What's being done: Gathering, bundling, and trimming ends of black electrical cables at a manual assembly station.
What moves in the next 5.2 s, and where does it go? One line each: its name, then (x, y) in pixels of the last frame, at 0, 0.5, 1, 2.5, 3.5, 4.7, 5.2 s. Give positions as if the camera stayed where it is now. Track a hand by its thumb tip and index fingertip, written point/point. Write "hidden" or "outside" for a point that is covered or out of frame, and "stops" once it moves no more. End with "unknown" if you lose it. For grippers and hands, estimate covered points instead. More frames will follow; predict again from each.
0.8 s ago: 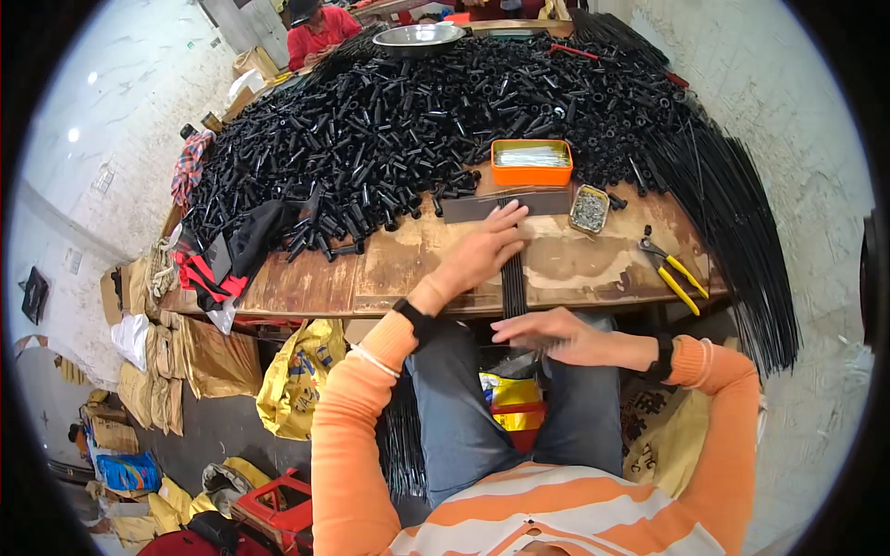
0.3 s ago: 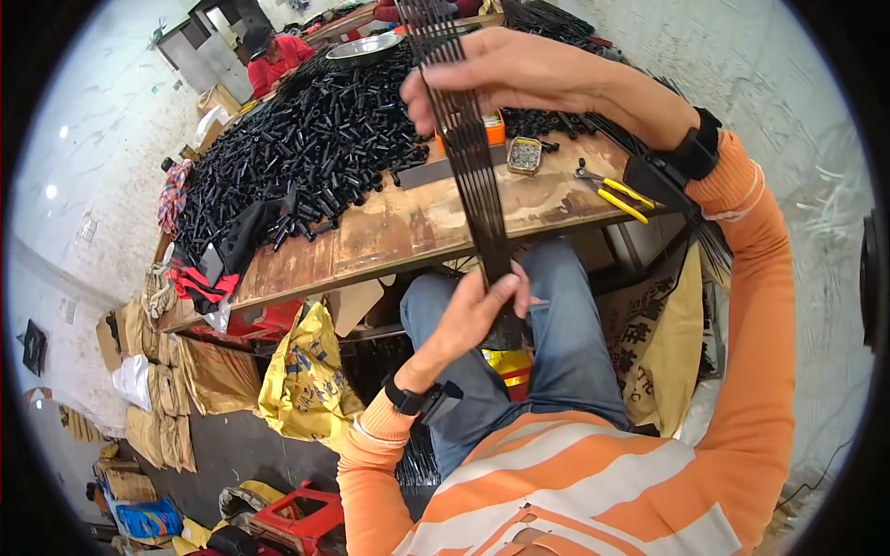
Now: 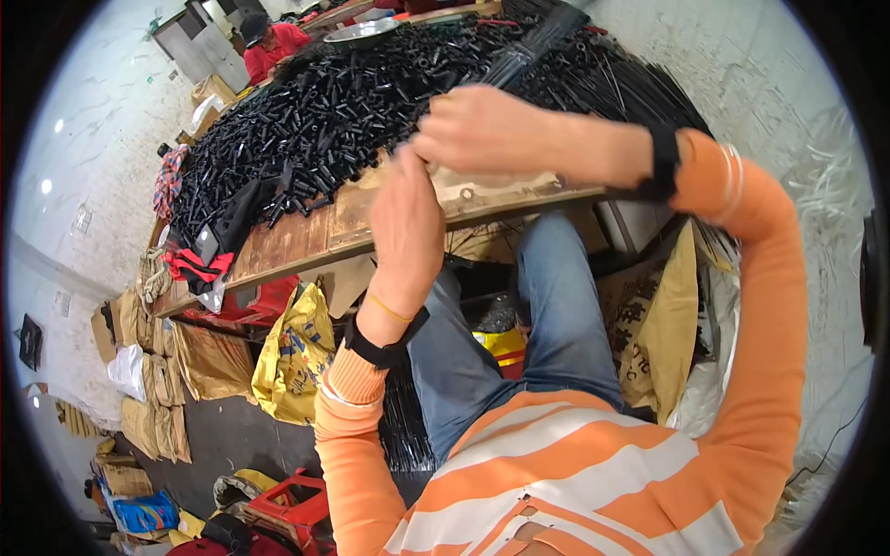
bundle of thin black rods: (501, 76) (492, 183) (494, 254) (487, 247) (528, 382) stops
black plastic flanged tube: hidden hidden hidden (398, 184) (398, 286) (415, 292) (413, 304)
small black plastic piece: hidden hidden hidden (424, 171) (413, 260) (438, 272) (444, 273)
left hand: (413, 172)/(412, 157) (517, 289)/(519, 276) (482, 321)/(484, 305) (422, 170)/(427, 167) (404, 259)/(413, 252) (436, 277)/(439, 276) (432, 287)/(439, 278)
right hand: (442, 140)/(427, 123) (487, 188)/(483, 217) (483, 241)/(476, 242) (484, 247)/(474, 250) (471, 318)/(468, 320) (474, 313)/(469, 314) (473, 310)/(469, 311)

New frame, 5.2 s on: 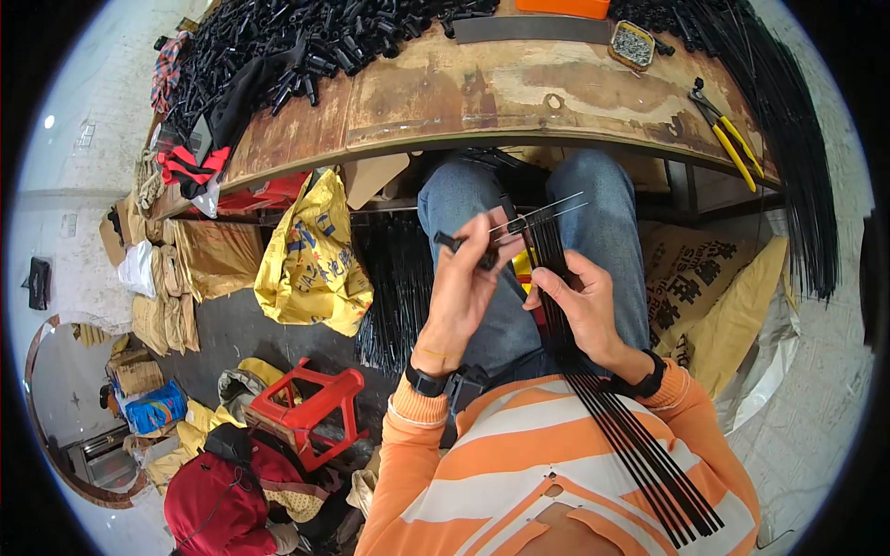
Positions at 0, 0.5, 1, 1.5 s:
left hand: (489, 230)/(500, 216) (506, 238)/(499, 215) (507, 239)/(513, 218) (507, 233)/(521, 223)

